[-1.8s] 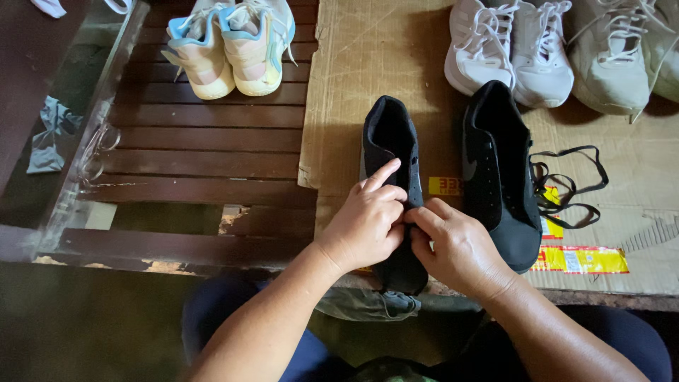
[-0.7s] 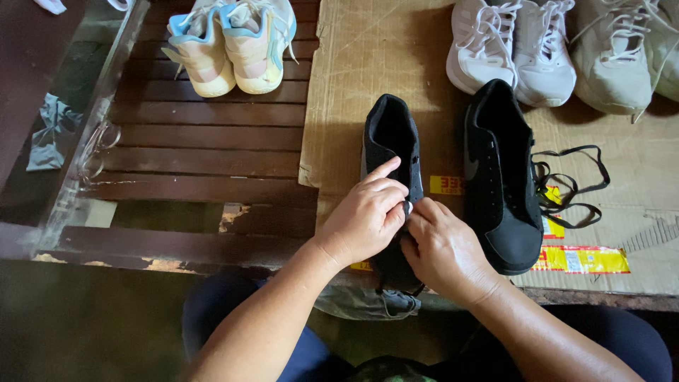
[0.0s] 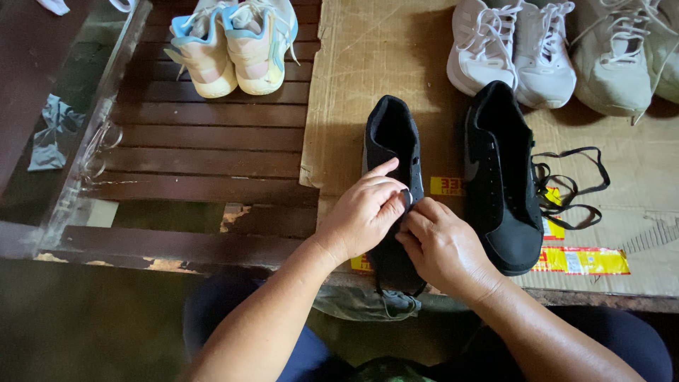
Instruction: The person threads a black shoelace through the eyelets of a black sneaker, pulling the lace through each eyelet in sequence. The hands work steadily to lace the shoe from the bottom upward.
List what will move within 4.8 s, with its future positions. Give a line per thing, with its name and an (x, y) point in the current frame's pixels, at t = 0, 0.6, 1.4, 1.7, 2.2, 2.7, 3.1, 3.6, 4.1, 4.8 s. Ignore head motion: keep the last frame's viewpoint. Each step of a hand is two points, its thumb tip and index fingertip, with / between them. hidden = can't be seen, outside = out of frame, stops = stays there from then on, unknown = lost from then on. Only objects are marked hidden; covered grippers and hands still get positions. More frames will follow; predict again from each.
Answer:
black shoelace: (405, 211) (408, 222) (405, 224) (406, 224) (405, 223) (404, 224) (404, 224) (406, 226) (395, 213) (326, 183)
left hand: (406, 197)/(405, 195) (399, 215)/(404, 210) (399, 220)/(404, 209) (400, 220)/(406, 206) (399, 219)/(403, 206) (398, 215)/(403, 206) (398, 216)/(405, 204) (401, 224)/(403, 217) (407, 197)/(394, 196) (253, 122)/(275, 121)
right hand: (401, 240)/(405, 225) (406, 241)/(412, 229) (407, 242)/(412, 228) (406, 245)/(409, 229) (405, 242)/(408, 228) (407, 241)/(411, 230) (407, 241)/(408, 228) (418, 238)/(420, 230) (408, 244)/(406, 230) (408, 238)/(414, 232)

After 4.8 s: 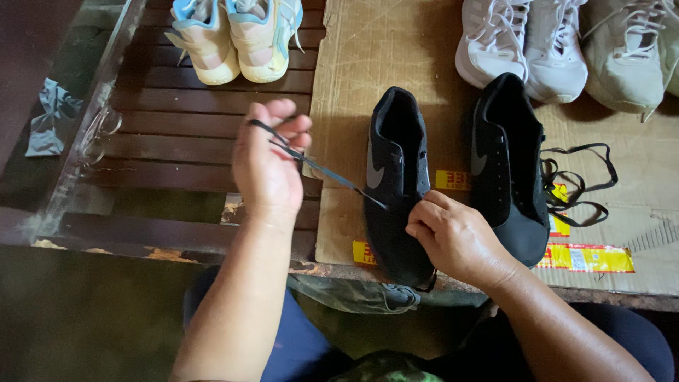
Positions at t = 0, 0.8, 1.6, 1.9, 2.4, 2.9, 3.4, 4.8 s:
black shoelace: (329, 174) (415, 215) (413, 216) (414, 211) (409, 214) (409, 219) (412, 226) (362, 190)
left hand: (254, 109)/(276, 109) (414, 239)/(404, 222) (408, 234)/(408, 225) (407, 230)/(406, 225) (407, 220)/(404, 218) (404, 213)/(405, 215) (410, 238)/(396, 233) (332, 152)/(357, 158)
right hand: (410, 231)/(417, 225) (428, 232)/(427, 223) (422, 229)/(422, 220) (423, 227)/(422, 218) (440, 215)/(437, 206) (440, 273)/(440, 260) (431, 277)/(441, 265) (414, 252)/(422, 237)

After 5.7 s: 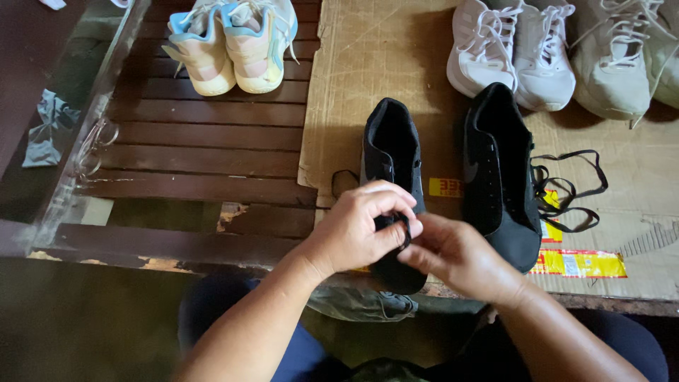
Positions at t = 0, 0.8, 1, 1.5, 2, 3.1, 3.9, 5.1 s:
left hand: (418, 229)/(409, 220) (419, 239)/(414, 219) (408, 244)/(411, 222) (403, 240)/(413, 227) stops
right hand: (404, 252)/(397, 239) (417, 258)/(403, 251) (414, 249)/(403, 250) (405, 252)/(400, 244) (404, 251)/(401, 242) (403, 248)/(411, 247) stops

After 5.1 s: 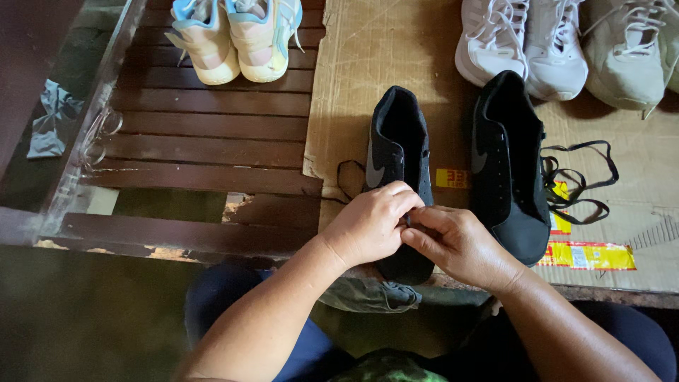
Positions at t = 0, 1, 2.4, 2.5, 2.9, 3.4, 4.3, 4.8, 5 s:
black shoelace: (408, 219) (408, 216) (411, 217) (415, 211) (421, 211) (403, 179) (419, 210) (386, 186) (382, 180)
left hand: (407, 228)/(417, 212) (403, 221)/(417, 207) (404, 225)/(410, 214) (412, 220)/(412, 212) (419, 216)/(416, 210) (371, 155)/(372, 156) (411, 215)/(417, 204) (365, 156)/(366, 154) (374, 159)/(377, 158)
right hand: (406, 237)/(414, 235) (407, 233)/(410, 230) (417, 227)/(420, 217) (425, 219)/(429, 213) (428, 224)/(432, 217) (430, 217)/(441, 216) (420, 229)/(441, 230) (423, 226)/(432, 225) (422, 227)/(429, 225)

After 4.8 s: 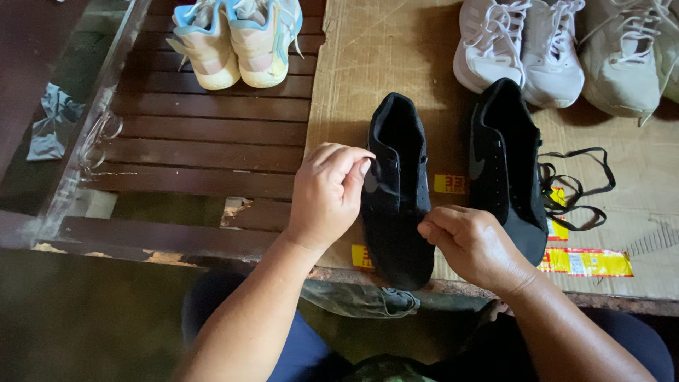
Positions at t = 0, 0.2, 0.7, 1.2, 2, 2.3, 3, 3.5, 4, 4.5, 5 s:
black shoelace: (385, 190) (381, 184) (406, 207) (414, 213) (412, 217) (413, 215) (408, 212) (394, 216) (407, 223) (410, 226) (395, 232)
left hand: (365, 160)/(366, 158) (374, 164)/(376, 163) (402, 190)/(399, 190) (413, 207)/(408, 208) (410, 212)/(409, 209) (410, 211)/(409, 210) (407, 201)/(406, 200) (368, 184)/(382, 172) (409, 221)/(394, 225) (406, 221)/(396, 227) (391, 200)/(379, 200)
right hand: (422, 230)/(430, 229) (421, 231)/(428, 229) (418, 235)/(420, 225) (412, 248)/(421, 234) (405, 247)/(424, 238) (405, 245)/(421, 236) (411, 241)/(415, 234) (436, 216)/(438, 208) (434, 224)/(437, 210) (415, 233)/(428, 221) (412, 237)/(415, 219)

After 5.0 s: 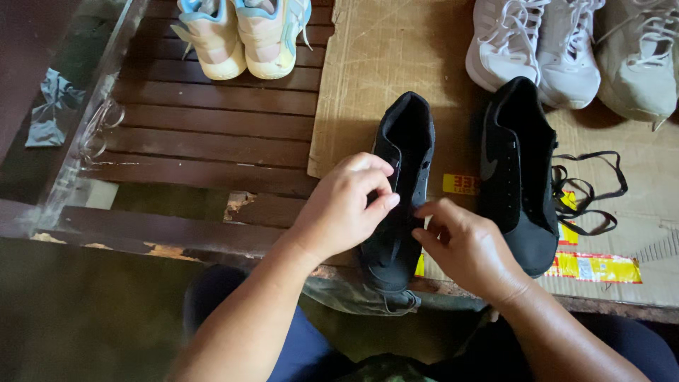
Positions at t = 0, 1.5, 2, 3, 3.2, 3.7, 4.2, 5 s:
black sneaker: (399, 192) (398, 192) (397, 192) (400, 180) (401, 182) (403, 182) (410, 177) (423, 187)
black shoelace: (399, 231) (406, 223) (401, 224) (423, 226) (422, 220) (421, 219) (424, 209) (429, 212)
left hand: (396, 199)/(383, 199) (398, 222)/(400, 225) (394, 225)/(399, 228) (409, 220)/(410, 214) (411, 217)/(410, 209) (407, 216)/(404, 214) (410, 207)/(412, 199) (426, 219)/(423, 202)
right hand: (416, 237)/(419, 218) (419, 240)/(415, 224) (415, 241)/(411, 228) (427, 228)/(423, 214) (427, 229)/(420, 206) (427, 229)/(426, 210) (430, 214)/(429, 202) (433, 203)/(431, 197)

